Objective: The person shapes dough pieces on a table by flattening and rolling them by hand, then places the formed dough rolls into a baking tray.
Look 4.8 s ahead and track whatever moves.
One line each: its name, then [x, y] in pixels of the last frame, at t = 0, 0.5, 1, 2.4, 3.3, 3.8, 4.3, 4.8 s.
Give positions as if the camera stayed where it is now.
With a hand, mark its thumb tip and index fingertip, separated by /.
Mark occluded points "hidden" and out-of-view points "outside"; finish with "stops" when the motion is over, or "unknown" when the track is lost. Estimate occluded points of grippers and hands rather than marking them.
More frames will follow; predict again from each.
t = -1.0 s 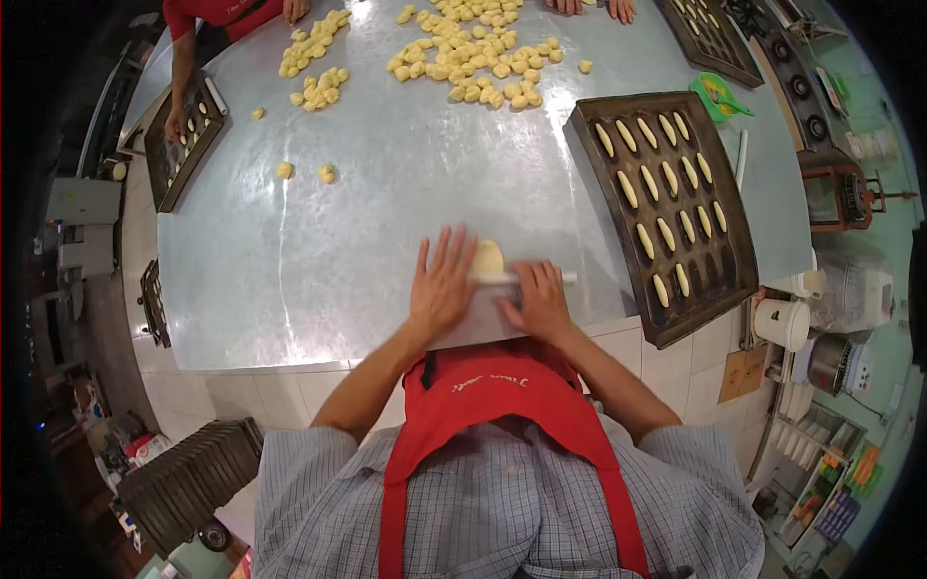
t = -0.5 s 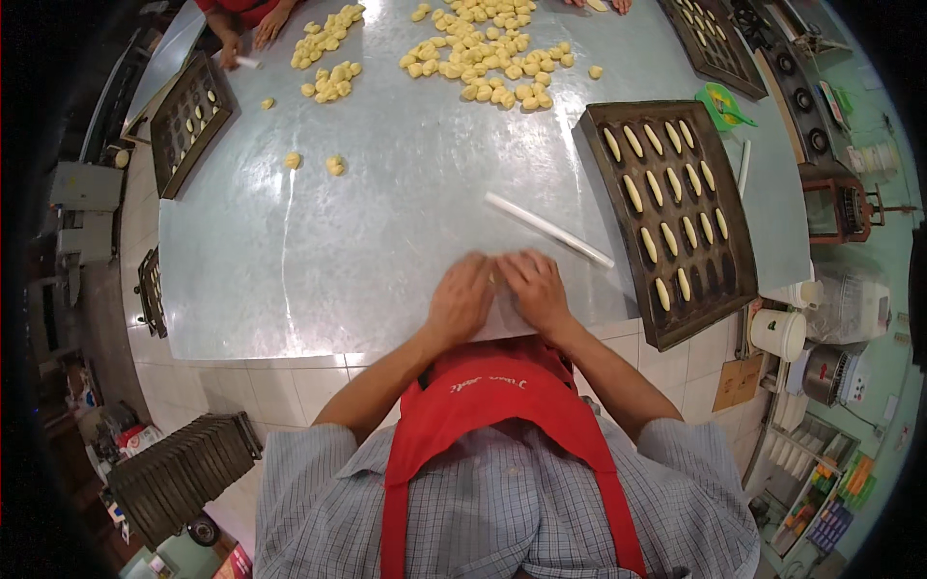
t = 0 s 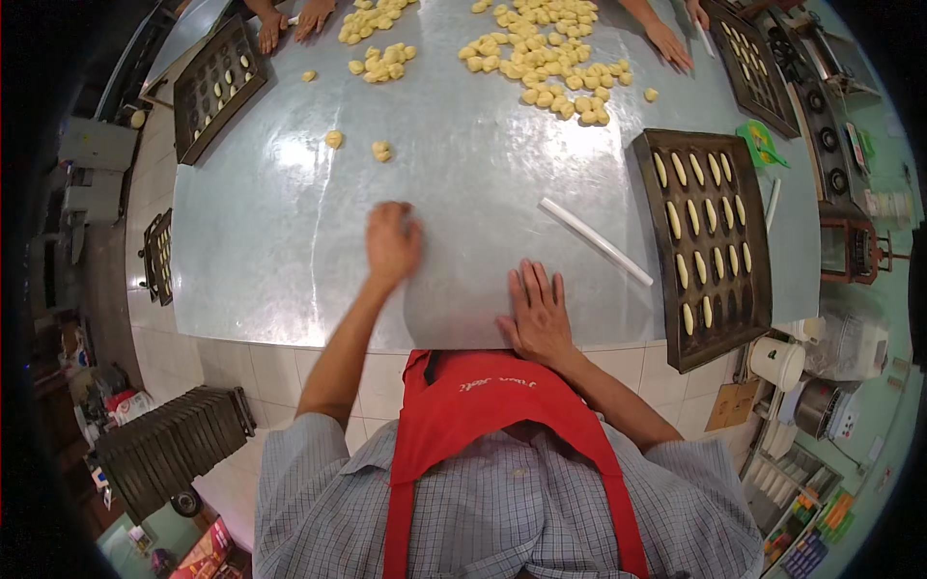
white rolling pin: [595, 240] [595, 240] [595, 240] [575, 252] [607, 215] [607, 215] [607, 215] [591, 238]
yellow dough piece: [530, 282] [525, 284] [723, 304] stops
yellow dough piece: [381, 151] [376, 171] [488, 255] [535, 264] [530, 277] [527, 283] [736, 296] [741, 300]
yellow dough piece: [335, 139] [335, 139] [335, 139] [335, 139] [335, 139] [409, 194] [499, 247] [561, 257]
left hand: [417, 220]/[409, 206] [387, 172]/[379, 163] [476, 249]/[472, 243] [527, 314]/[534, 278] [328, 171]/[314, 162] [409, 193]/[399, 188] [493, 244]/[487, 228] [540, 277]/[546, 248]
right hand: [504, 304]/[511, 268] [523, 296]/[530, 271] [719, 308]/[723, 303] [565, 263]/[574, 250] [491, 287]/[505, 242] [534, 300]/[539, 275] [736, 299]/[742, 294] [586, 258]/[589, 240]

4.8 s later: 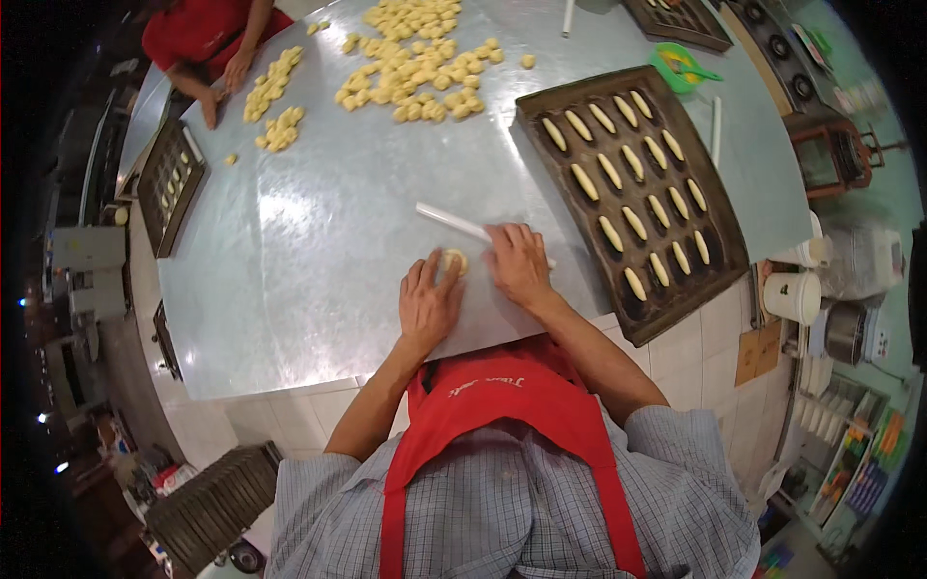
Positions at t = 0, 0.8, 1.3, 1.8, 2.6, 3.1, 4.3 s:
white rolling pin: [482, 233] [498, 231] [497, 236] [497, 236] [497, 236] [497, 236] [440, 182]
yellow dough piece: [455, 262] [446, 266] [444, 273] [564, 253] [707, 235] [702, 227] [713, 236]
left hand: [455, 284]/[451, 256] [466, 305]/[460, 270] [452, 301]/[446, 279] [365, 315]/[350, 299] [352, 310]/[338, 296] [349, 309]/[333, 298] [435, 177]/[418, 144]
right hand: [495, 253]/[492, 234] [498, 244]/[494, 221] [446, 247]/[445, 235] [416, 262]/[422, 219] [704, 238]/[712, 232] [687, 241]/[693, 229] [680, 283]/[700, 263]

